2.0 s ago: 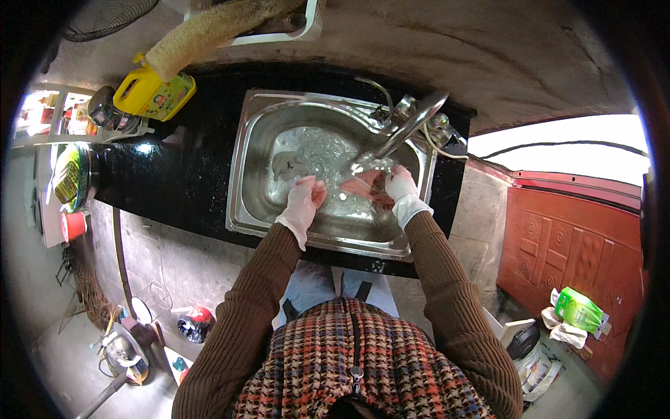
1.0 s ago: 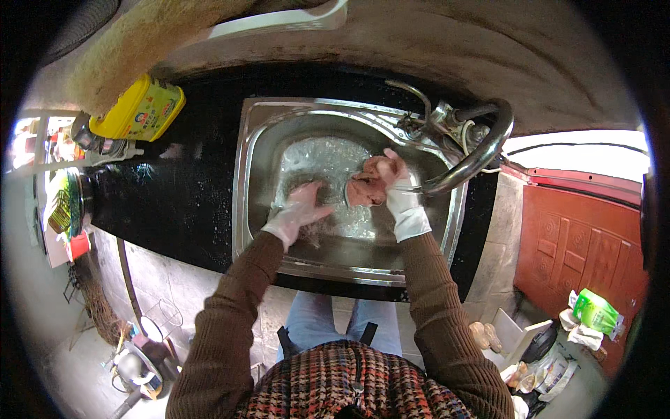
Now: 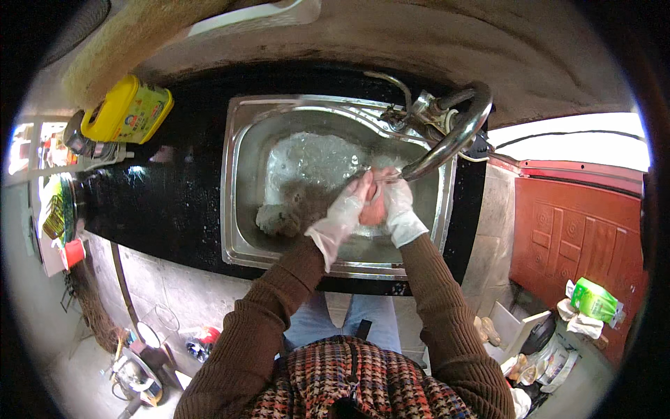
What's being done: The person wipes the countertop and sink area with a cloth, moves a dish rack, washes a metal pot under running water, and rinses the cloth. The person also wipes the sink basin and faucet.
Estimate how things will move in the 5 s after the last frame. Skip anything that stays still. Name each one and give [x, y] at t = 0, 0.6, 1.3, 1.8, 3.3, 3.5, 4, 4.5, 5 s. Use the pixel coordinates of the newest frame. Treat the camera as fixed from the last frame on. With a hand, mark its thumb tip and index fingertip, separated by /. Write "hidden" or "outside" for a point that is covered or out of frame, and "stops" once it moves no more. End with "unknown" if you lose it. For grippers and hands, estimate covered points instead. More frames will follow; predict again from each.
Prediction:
pink cloth: [374, 204] [366, 200] [360, 202] [313, 204] [260, 204] [260, 205] [270, 201] [304, 192] [368, 188]
metal drain strainer basket: hidden hidden hidden hidden [311, 187] [307, 190] [383, 187] [399, 190] [399, 190]
round metal drain lid: hidden hidden hidden hidden [282, 185] [282, 185] [282, 185] [369, 211] hidden
left hand: [364, 179]/[369, 184] [355, 174]/[362, 179] [370, 183]/[370, 175] [303, 205]/[300, 189] [249, 207]/[245, 186] [250, 208]/[248, 189] [259, 201]/[266, 183] [296, 196]/[302, 173] [338, 171]/[340, 144]
right hand: [373, 171]/[376, 173] [357, 176]/[359, 184] [389, 188]/[389, 177] [347, 193]/[346, 185] [318, 205]/[327, 201] [322, 202]/[327, 200] [402, 195]/[404, 189] [373, 189]/[370, 180] [398, 173]/[386, 169]

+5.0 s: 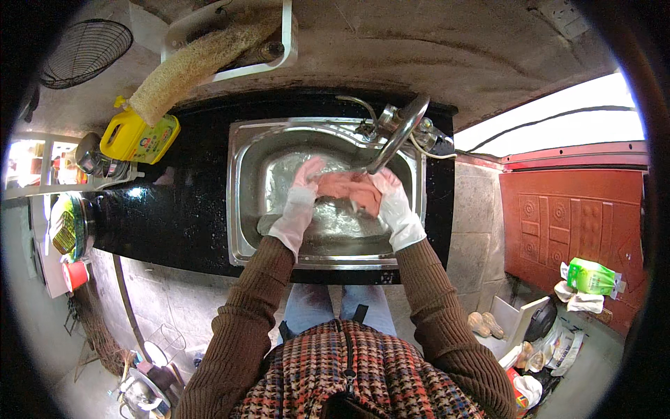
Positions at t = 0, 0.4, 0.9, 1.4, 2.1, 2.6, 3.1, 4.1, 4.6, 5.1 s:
pink cloth: [349, 190] [356, 196] [365, 198] [354, 185] [343, 203] [356, 207] [346, 197] [352, 191] [344, 179] [348, 192]
left hand: [323, 178]/[323, 156] [343, 175]/[358, 183] [348, 171]/[361, 175] [334, 179]/[337, 172] [331, 183]/[342, 188] [341, 176]/[356, 179] [339, 178]/[356, 185] [340, 173]/[358, 172] [321, 168]/[333, 167] [337, 183]/[349, 172]
right hand: [372, 175]/[363, 172] [338, 196]/[347, 203] [361, 176]/[362, 183] [377, 180]/[373, 175] [334, 187]/[336, 178] [351, 181]/[351, 198] [344, 187]/[345, 184] [350, 173]/[346, 193] [362, 194]/[368, 207] [364, 195]/[365, 178]

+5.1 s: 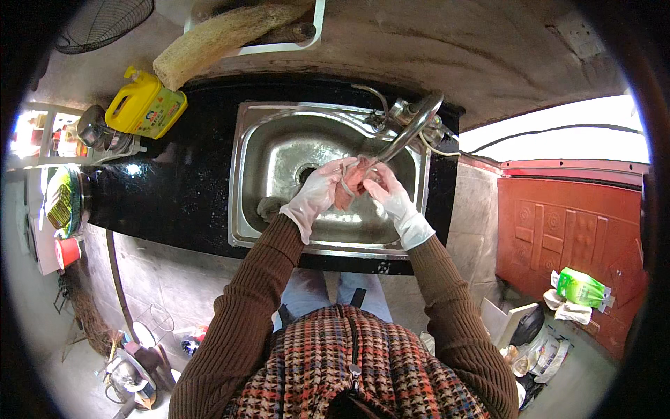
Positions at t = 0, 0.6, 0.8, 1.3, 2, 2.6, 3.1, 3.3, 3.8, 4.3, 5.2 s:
pink cloth: [353, 180] [339, 167] [335, 159] [351, 170] [352, 183] [362, 179] [362, 183] [364, 189] [350, 217] [258, 197] [246, 212]
metal drain strainer basket: [379, 178] [379, 178] [379, 178] [379, 178] [379, 178] [379, 178] [379, 178] [379, 178] [379, 178] [353, 168] [301, 174]
left hand: [342, 170]/[355, 160] [303, 156]/[305, 144] [309, 151]/[310, 134] [326, 172]/[338, 178] [346, 160]/[364, 169] [351, 169]/[355, 163] [356, 160]/[369, 163] [358, 164]/[372, 166] [340, 195]/[355, 195] [243, 195]/[242, 197] [226, 208]/[226, 207]
right hand: [368, 184]/[369, 168] [396, 150]/[381, 146] [350, 168]/[366, 156] [346, 169]/[347, 159] [349, 171]/[348, 186] [334, 195]/[336, 188] [360, 171]/[360, 181] [357, 157]/[361, 174] [357, 196]/[361, 200] [362, 192]/[361, 190] [323, 197]/[323, 196]

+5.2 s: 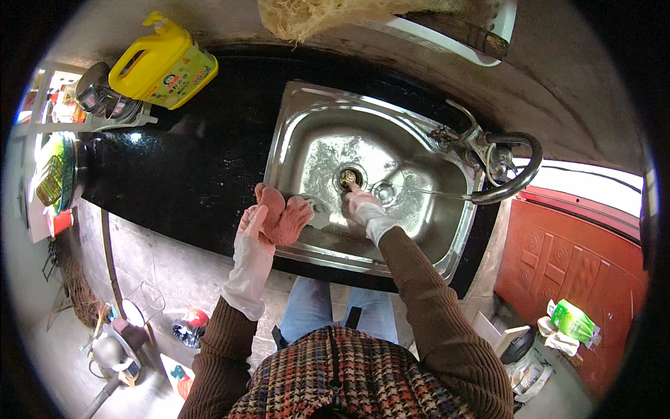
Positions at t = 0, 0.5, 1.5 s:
pink cloth: [283, 217] [284, 221] [341, 210]
round metal drain lid: [384, 193] [352, 173] hidden
left hand: [259, 210]/[258, 208] [260, 216]/[258, 211] [306, 217]/[258, 176]
right hand: [357, 200]/[355, 199] [351, 179]/[352, 177] [365, 214]/[345, 174]

